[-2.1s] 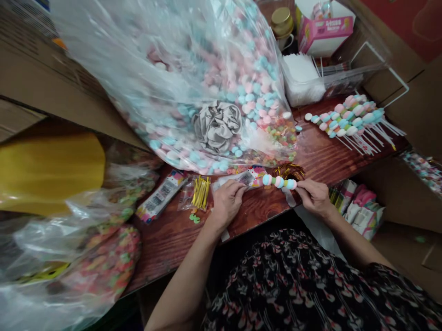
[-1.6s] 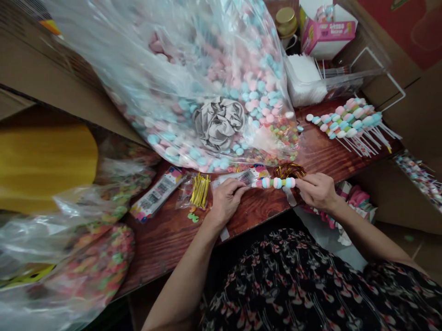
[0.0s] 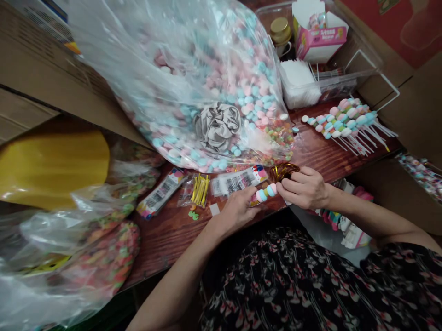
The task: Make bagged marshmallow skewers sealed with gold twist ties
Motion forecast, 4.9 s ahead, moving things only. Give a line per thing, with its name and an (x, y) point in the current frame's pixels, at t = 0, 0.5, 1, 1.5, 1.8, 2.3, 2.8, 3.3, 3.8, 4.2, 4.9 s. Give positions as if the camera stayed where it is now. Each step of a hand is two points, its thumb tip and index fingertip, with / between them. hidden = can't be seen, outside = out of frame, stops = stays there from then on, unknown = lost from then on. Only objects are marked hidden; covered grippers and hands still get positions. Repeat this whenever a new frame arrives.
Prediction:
pastel marshmallow skewer: (262, 195) (261, 194) (264, 194) (261, 199) (258, 198) (257, 199) (258, 207) (257, 200) (255, 203) (253, 205) (232, 182)
clear printed candy bag: (250, 200) (249, 200) (252, 201) (249, 204) (242, 204) (245, 206) (248, 218) (244, 209) (245, 208) (245, 208) (238, 181)
left hand: (261, 205)/(258, 201) (262, 207)/(265, 196) (256, 207)/(266, 177) (262, 213)/(260, 174) (252, 227)/(261, 187) (252, 218)/(252, 212) (252, 248)/(253, 231) (261, 226)/(256, 211) (261, 223)/(256, 211) (264, 223)/(256, 213) (216, 184)/(219, 173)
right hand: (281, 192)/(279, 191) (276, 190)/(277, 190) (284, 185)/(284, 188) (279, 194)/(278, 193) (282, 195)/(277, 194) (274, 191)/(275, 191) (272, 195)/(271, 192) (274, 195)/(274, 193) (271, 201)/(271, 198) (268, 199)/(269, 201) (258, 191)/(249, 189)

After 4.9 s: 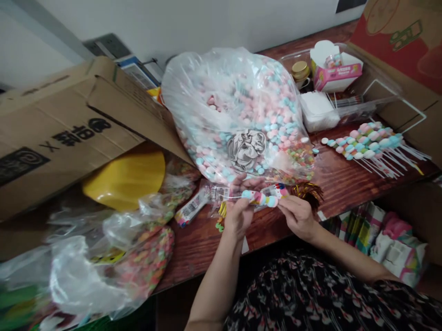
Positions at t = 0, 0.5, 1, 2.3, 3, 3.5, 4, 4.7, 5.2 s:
pastel marshmallow skewer: (260, 198) (250, 201) (251, 202) (252, 205) (252, 204) (258, 204) (267, 246) (269, 213) (271, 197)
clear printed candy bag: (265, 198) (256, 200) (255, 202) (253, 206) (253, 204) (260, 204) hidden hidden (272, 195)
left hand: (250, 199)/(250, 190) (225, 193)/(240, 196) (235, 190)/(245, 198) (239, 197)/(253, 199) (248, 195)/(250, 204) (258, 194)/(263, 209) (283, 231)/(268, 244) (270, 224)/(276, 223) (265, 210)/(266, 214)
right hand: (282, 208)/(274, 206) (269, 210)/(272, 215) (273, 207)/(270, 212) (259, 215)/(266, 223) (262, 209)/(261, 213) (262, 212)/(265, 221) (273, 218)/(266, 225) (281, 225)/(269, 216) (328, 163)/(323, 164)

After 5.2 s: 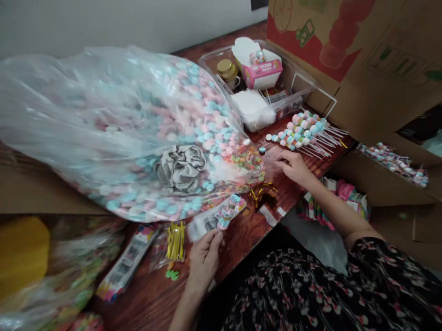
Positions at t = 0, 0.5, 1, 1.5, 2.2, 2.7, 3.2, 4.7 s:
pastel marshmallow skewer: (227, 215) (236, 207) (216, 198) (220, 224) (220, 220) (207, 221) (221, 224) (252, 226)
clear printed candy bag: (228, 212) (236, 205) (215, 194) (221, 220) (220, 219) (206, 218) (220, 222) (254, 224)
gold twist tie: hidden hidden (233, 211) (225, 242) (220, 236) (219, 241) (233, 230) (230, 237)
left hand: (222, 234)/(226, 237) (233, 227)/(235, 231) (227, 224)/(229, 220) (220, 251)/(226, 253) (221, 236)/(226, 237) (215, 240)/(220, 237) (223, 236)/(229, 237) (237, 249)/(241, 252)
right hand: (274, 162)/(269, 164) (254, 144)/(254, 138) (244, 205)/(241, 212) (222, 250)/(230, 242) (229, 234)/(219, 240) (229, 238)/(230, 236) (242, 230)/(235, 235) unknown

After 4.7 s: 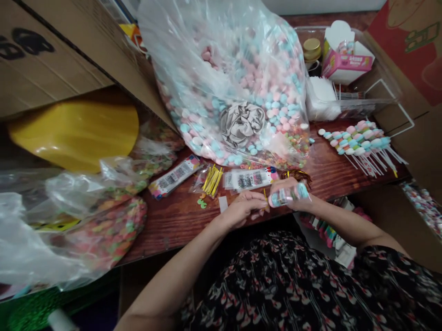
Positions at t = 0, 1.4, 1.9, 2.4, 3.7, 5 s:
pastel marshmallow skewer: (287, 195) (250, 187) (228, 225) hidden hidden hidden
clear printed candy bag: (290, 194) (250, 185) (224, 226) hidden hidden hidden
gold twist tie: (265, 195) (251, 179) hidden hidden hidden hidden
pastel marshmallow skewer: hidden hidden hidden hidden (299, 173) (267, 182)
clear printed candy bag: hidden hidden hidden hidden (254, 170) (250, 182)
left hand: (269, 206)/(269, 211) (247, 191)/(250, 176) (213, 232)/(223, 224) unknown

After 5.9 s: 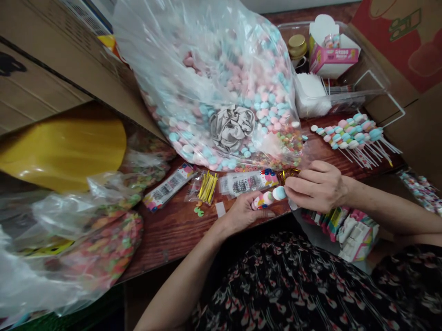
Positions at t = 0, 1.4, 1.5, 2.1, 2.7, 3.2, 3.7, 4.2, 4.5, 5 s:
pastel marshmallow skewer: (269, 198) (255, 195) (257, 201) (248, 224) (262, 196) (260, 191) (250, 193) (246, 204) (241, 208) (246, 207)
clear printed candy bag: (254, 203) (256, 199) (258, 205) (247, 226) (254, 209) (258, 196) (248, 200) (245, 210) (240, 215) (244, 215)
left hand: (274, 214)/(267, 207) (253, 188)/(255, 178) (254, 191)/(262, 193) (261, 214)/(255, 219) (263, 200)/(267, 197) (264, 184)/(262, 188) (255, 187)/(252, 189) (250, 198)/(249, 199) (243, 203)/(243, 200) (250, 204)/(249, 199)
right hand: (291, 194)/(290, 198) (258, 195)/(260, 195) (260, 193)/(260, 200) (267, 212)/(256, 214) (285, 185)/(283, 186) (291, 168)/(290, 171) (295, 183)/(290, 174) (297, 179)/(293, 182) (301, 177)/(298, 180) (288, 176)/(288, 177)

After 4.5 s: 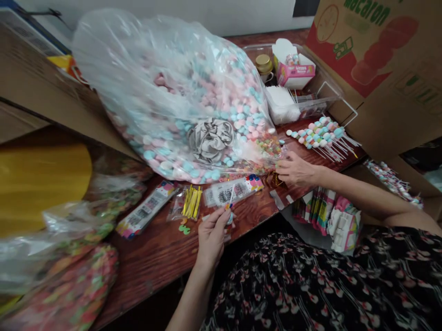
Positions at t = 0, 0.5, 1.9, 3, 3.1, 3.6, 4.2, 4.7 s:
pastel marshmallow skewer: (229, 218) (233, 216) (238, 200) (241, 209) (238, 220) (238, 248) (240, 221) (233, 205)
clear printed candy bag: (228, 225) (232, 223) (238, 203) (240, 212) (236, 223) (234, 247) (241, 222) (232, 202)
gold twist tie: hidden (269, 177) (241, 195) (243, 206) (244, 211) (243, 215) (243, 220) (238, 225)
left hand: (229, 211)/(230, 210) (237, 211)/(235, 208) (239, 202)/(243, 203) (245, 209)/(244, 215) (247, 217)/(244, 223) (250, 254)/(254, 247) (239, 225)/(247, 217) (176, 193)/(222, 183)
right hand: (282, 178)/(281, 181) (271, 179)/(271, 181) (240, 200)/(242, 201) (243, 208)/(247, 211) (248, 212)/(248, 215) (254, 246)/(258, 242) (245, 218)/(252, 222) (247, 224)/(245, 229)

